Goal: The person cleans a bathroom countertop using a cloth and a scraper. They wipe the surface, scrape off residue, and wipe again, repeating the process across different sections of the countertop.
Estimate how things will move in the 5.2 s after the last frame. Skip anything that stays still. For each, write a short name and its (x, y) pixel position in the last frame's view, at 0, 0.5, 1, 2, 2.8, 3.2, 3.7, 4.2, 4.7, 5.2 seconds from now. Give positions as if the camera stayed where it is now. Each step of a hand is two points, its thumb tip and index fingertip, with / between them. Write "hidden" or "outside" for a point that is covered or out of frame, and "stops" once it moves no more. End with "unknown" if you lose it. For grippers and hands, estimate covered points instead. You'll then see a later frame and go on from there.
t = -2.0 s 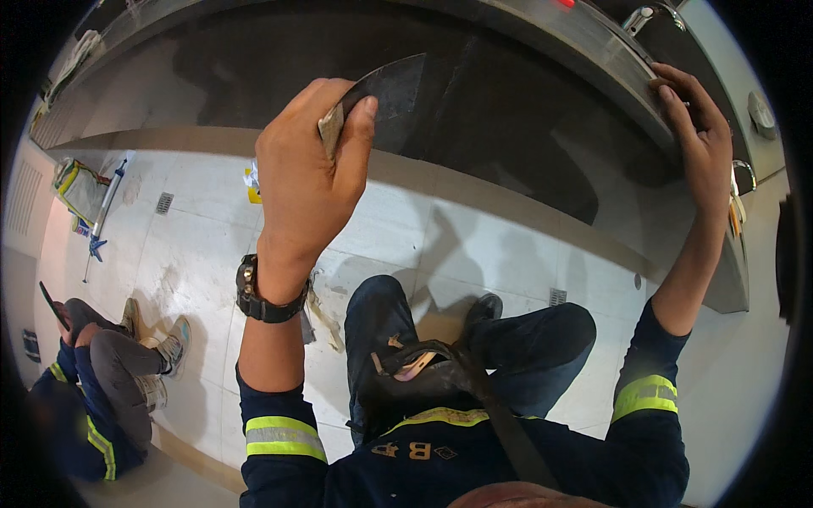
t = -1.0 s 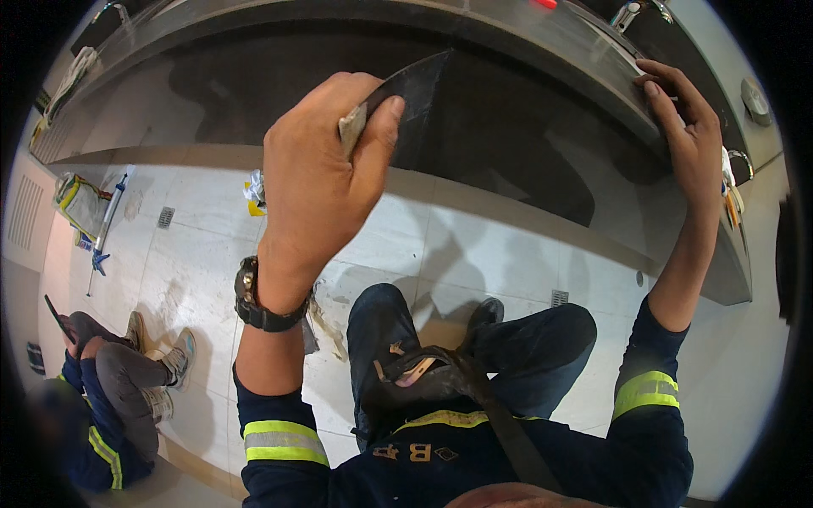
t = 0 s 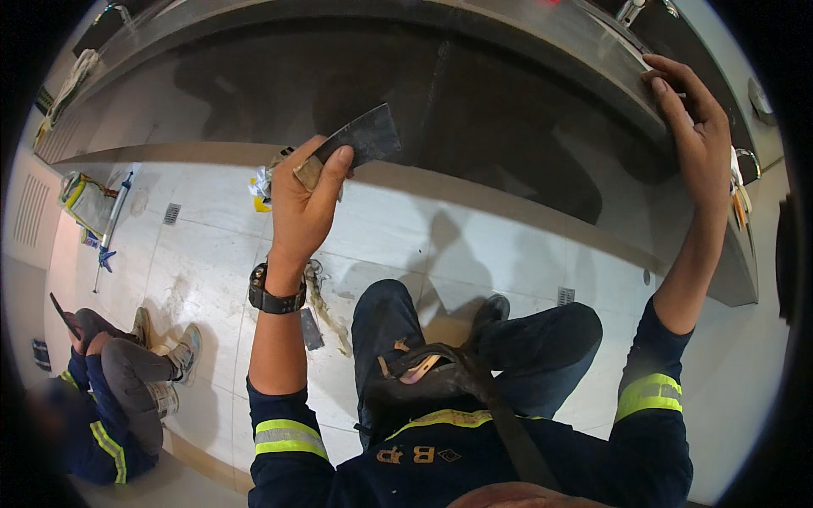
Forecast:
metal scraper blade: (358, 141) (379, 101) (389, 83) (401, 86) (385, 122) (377, 133) (401, 110) (399, 105) (453, 118) (364, 116)
left hand: (353, 145)/(348, 173) (375, 99)/(373, 127) (380, 90)/(376, 117) (381, 88)/(367, 112) (394, 131)/(368, 126) (365, 134)/(368, 157) (386, 114)/(402, 134) (387, 106)/(401, 126) (437, 128)/(425, 152) (365, 127)/(353, 150)

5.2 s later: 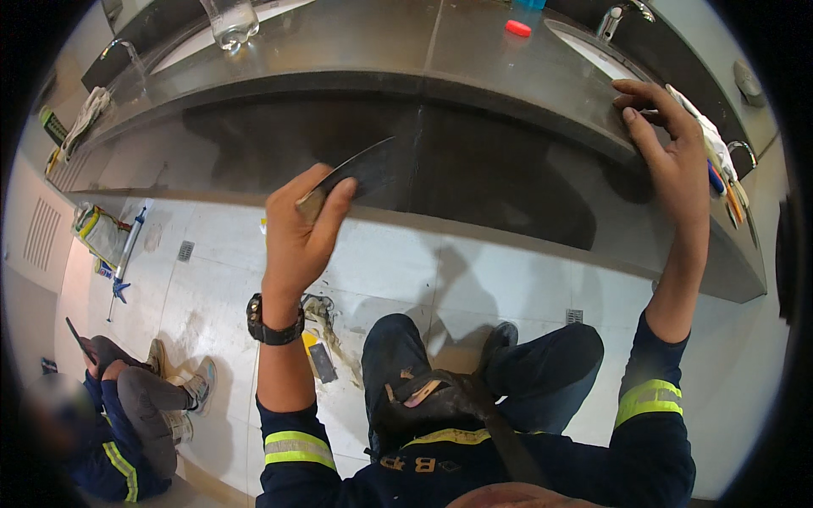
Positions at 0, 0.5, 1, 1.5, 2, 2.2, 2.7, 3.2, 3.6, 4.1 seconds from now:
metal scraper blade: (356, 171) (383, 197) (388, 209) (452, 285) (478, 291) (457, 309) (463, 308) (524, 310) (672, 117) (673, 126)
white cloth: hidden hidden hidden hidden (353, 218) (377, 138) (385, 159) (385, 243) (443, 204) hidden
left hand: (357, 182)/(349, 202) (373, 209)/(357, 218) (378, 217)/(366, 214) (439, 300)/(440, 305) (348, 207)/(331, 177) (389, 144)/(370, 117) (381, 165)/(392, 142) (390, 249)/(383, 232) (434, 206)/(419, 138) (434, 211)/(429, 133)
right hand: (630, 114)/(618, 87) (632, 110)/(621, 83) (641, 98)/(628, 75) (499, 300)/(495, 276) (484, 294)/(483, 295) (463, 311)/(467, 313) (468, 312)/(471, 310) (531, 315)/(536, 308) (678, 113)/(679, 91) (675, 117)/(667, 85)

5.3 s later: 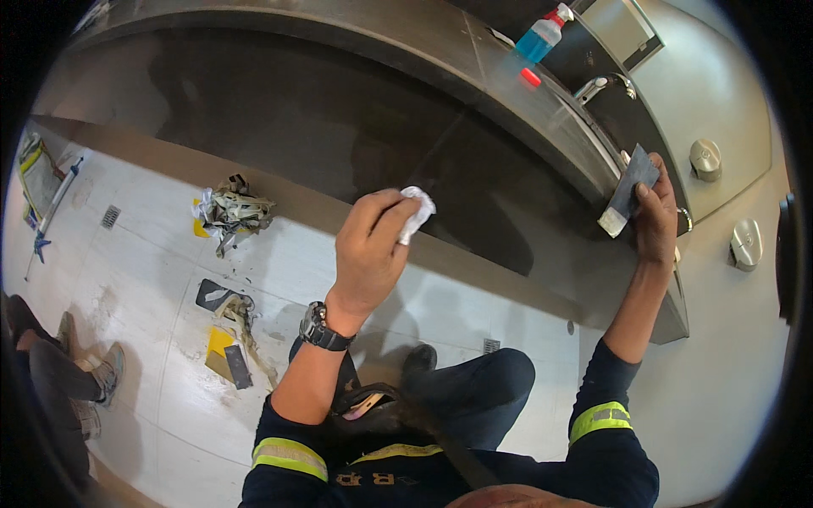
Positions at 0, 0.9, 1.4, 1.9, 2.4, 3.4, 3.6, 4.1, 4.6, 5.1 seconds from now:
metal scraper blade: (629, 190) (625, 197) (620, 198) (613, 191) (618, 195) (619, 194) (644, 177) (535, 156) (517, 157) (510, 159)
white cloth: (415, 212) (453, 146) (409, 88) (497, 120) (404, 66) (414, 72) (555, 228) outside stops
left hand: (407, 222)/(420, 195) (448, 160)/(468, 125) (393, 113)/(425, 65) (452, 118)/(479, 82) (402, 76)/(403, 50) (413, 91)/(423, 60) (527, 220)/(551, 196) outside outside outside
right hand: (638, 184)/(639, 156) (633, 191)/(632, 168) (630, 193)/(630, 169) (625, 187)/(626, 165) (628, 187)/(629, 168) (632, 184)/(627, 162) (657, 175)/(641, 150) (555, 162)/(542, 142) (544, 147)/(522, 134) (538, 146)/(517, 134)

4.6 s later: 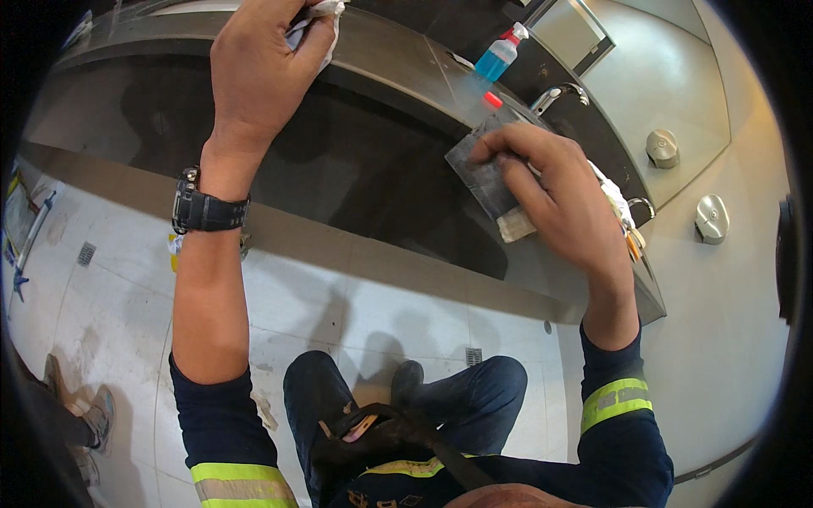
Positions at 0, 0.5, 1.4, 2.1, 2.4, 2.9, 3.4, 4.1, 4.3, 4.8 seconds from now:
metal scraper blade: (488, 174) (482, 176) (581, 175) (584, 172) (587, 170) (511, 155) (497, 145) (503, 147) (595, 155) (583, 157)
white cloth: (323, 28) (321, 23) (500, 179) (501, 152) (375, 111) (269, 45) (276, 33) (283, 23) (324, 31) (426, 121)
left hand: (324, 11)/(317, 2) (327, 16)/(326, 1) (474, 194)/(498, 170) (474, 164)/(492, 141) (360, 94)/(366, 60) (297, 9)/(282, 7) (295, 11)/(282, 15) (294, 17)/(281, 6) (331, 46)/(334, 15) (417, 149)/(428, 116)
right hand: (511, 163)/(491, 154) (505, 163)/(486, 153) (594, 167)/(582, 153) (596, 161)/(582, 149) (601, 165)/(587, 151) (519, 192)/(500, 152) (496, 182)/(480, 138) (500, 189)/(490, 147) (579, 168)/(586, 140) (571, 168)/(576, 143)

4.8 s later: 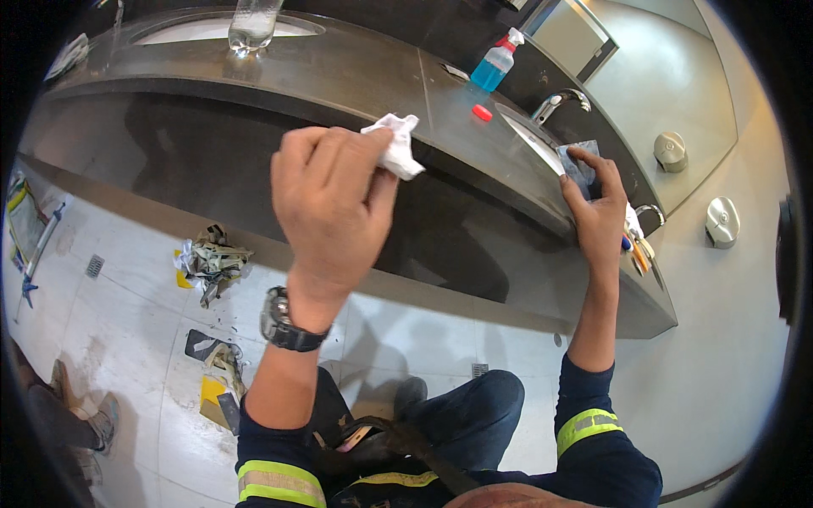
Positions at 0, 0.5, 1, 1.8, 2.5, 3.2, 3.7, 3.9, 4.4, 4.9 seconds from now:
metal scraper blade: (579, 168) (575, 167) (541, 245) (530, 285) (534, 290) (564, 168) (558, 213) (579, 203) (624, 270) (388, 325)
white cloth: (396, 144) (384, 141) (244, 97) (388, 212) (406, 262) (300, 80) (314, 119) (363, 109) (398, 82) (422, 69)
left hand: (390, 173)/(396, 139) (380, 158)/(378, 127) (248, 102)/(247, 75) (379, 220)/(393, 160) (389, 270)/(401, 198) (327, 54)/(333, 42) (314, 120)/(334, 110) (356, 117)/(377, 105) (444, 66)/(464, 64) (449, 64)/(458, 57)
right hand: (567, 181)/(572, 154) (563, 181)/(568, 153) (520, 258)/(539, 228) (513, 297)/(525, 275) (516, 305)/(530, 279) (559, 186)/(557, 158) (553, 245)/(561, 201) (580, 229)/(584, 197) (652, 254)/(638, 220) (412, 328)/(385, 299)

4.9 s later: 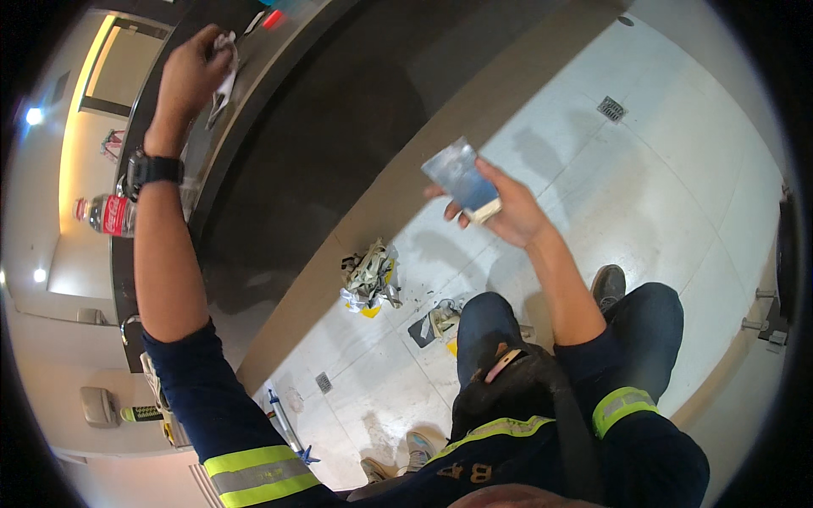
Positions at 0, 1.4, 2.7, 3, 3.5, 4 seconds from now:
metal scraper blade: (461, 179) hidden outside outside hidden hidden
white cloth: (225, 74) (225, 92) (307, 110) (249, 188) (196, 192) (190, 190)
orange and blue utility knife: hidden outside (521, 149) (515, 155) (466, 188) (428, 215)
left hand: (221, 51)/(218, 41) (223, 63)/(219, 59) (293, 122)/(296, 89) (238, 192)/(241, 165) (179, 154)/(171, 156) (187, 153)/(182, 154)

